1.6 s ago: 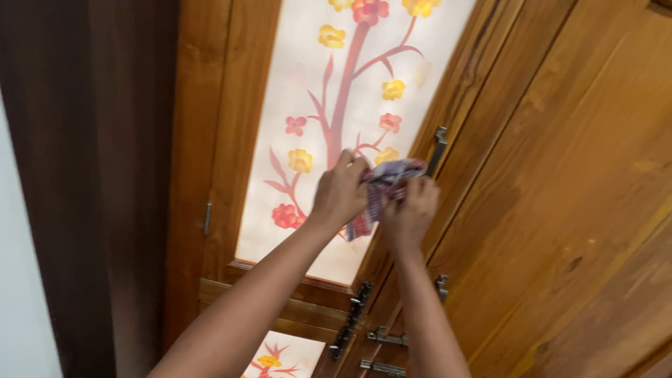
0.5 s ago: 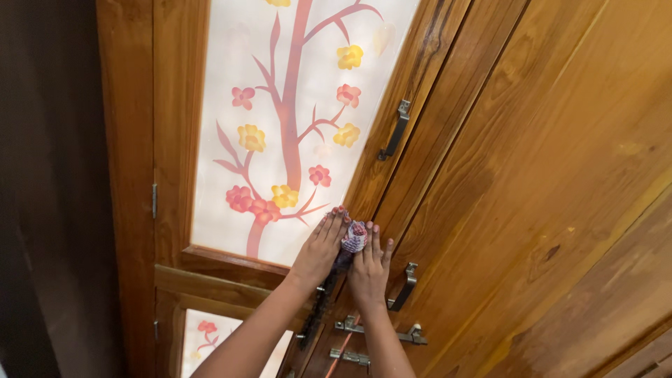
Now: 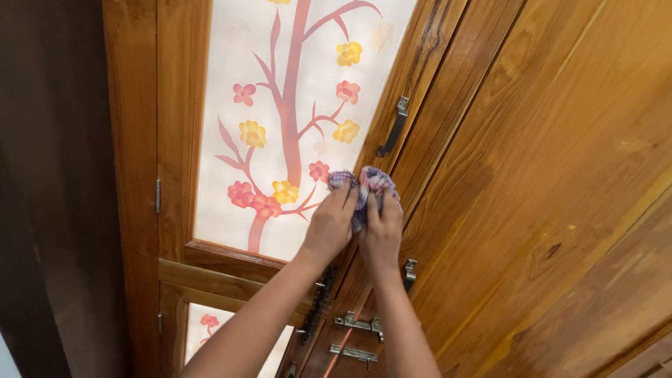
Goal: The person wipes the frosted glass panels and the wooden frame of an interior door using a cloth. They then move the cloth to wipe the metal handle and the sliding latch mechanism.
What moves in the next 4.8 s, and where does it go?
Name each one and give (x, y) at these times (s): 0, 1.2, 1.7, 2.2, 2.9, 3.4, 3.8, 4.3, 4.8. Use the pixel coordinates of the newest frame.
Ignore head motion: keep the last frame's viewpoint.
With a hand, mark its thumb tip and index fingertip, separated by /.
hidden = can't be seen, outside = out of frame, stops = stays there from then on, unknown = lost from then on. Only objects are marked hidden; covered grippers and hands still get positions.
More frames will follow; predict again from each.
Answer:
purple checkered cloth: (363, 189) (348, 227) (337, 255) (348, 268) (334, 280) (329, 282) (310, 291) (339, 309) (314, 282)
left hand: (349, 211)/(355, 186) (327, 252)/(331, 224) (315, 270)/(322, 248) (329, 271)/(335, 252) (326, 299)/(328, 296) (322, 298)/(326, 290) (297, 318)/(300, 319) (325, 329)/(328, 314) (306, 278)/(309, 264)
right hand: (365, 211)/(374, 194) (345, 253)/(345, 229) (339, 280)/(338, 260) (343, 276)/(359, 254) (348, 296)/(350, 288) (342, 303)/(344, 294) (321, 311)/(320, 300) (344, 315)/(358, 300) (325, 282)/(335, 269)

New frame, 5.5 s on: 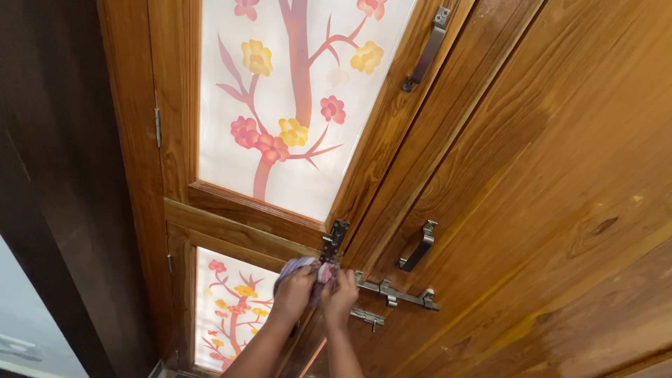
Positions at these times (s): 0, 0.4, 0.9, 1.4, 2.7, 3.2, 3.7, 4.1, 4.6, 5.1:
purple checkered cloth: (314, 274) (322, 284) (317, 270) (311, 297) (309, 292) (311, 292) (306, 298) (304, 311) (303, 231) (277, 216)
left hand: (310, 279)/(316, 271) (304, 274)/(306, 265) (312, 271)/(315, 263) (300, 300)/(306, 290) (299, 300)/(301, 294) (301, 291)/(298, 279) (296, 293)/(296, 288) (296, 296)/(290, 293) (289, 240)/(290, 219) (256, 231)/(264, 203)
right hand: (332, 280)/(333, 270) (333, 284)/(339, 272) (330, 273)/(334, 264) (319, 304)/(322, 294) (317, 300)/(324, 293) (312, 294)/(322, 284) (310, 299)/(314, 294) (304, 308)/(312, 303) (304, 251)/(313, 232) (278, 240)/(288, 215)

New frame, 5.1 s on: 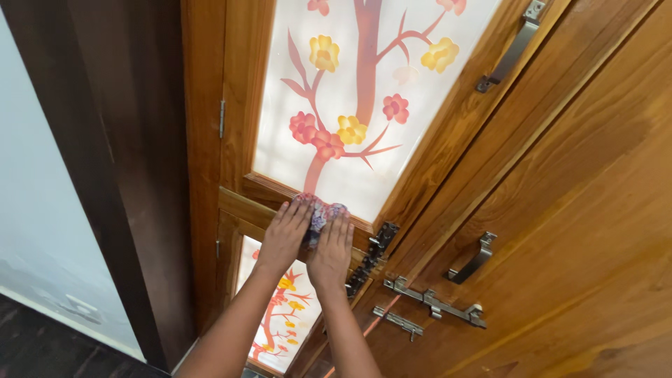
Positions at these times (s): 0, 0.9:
purple checkered cloth: (320, 216) (275, 237)
left hand: (299, 229)/(309, 202) (261, 246)/(263, 217)
right hand: (320, 241)/(332, 216) (294, 260)/(289, 229)

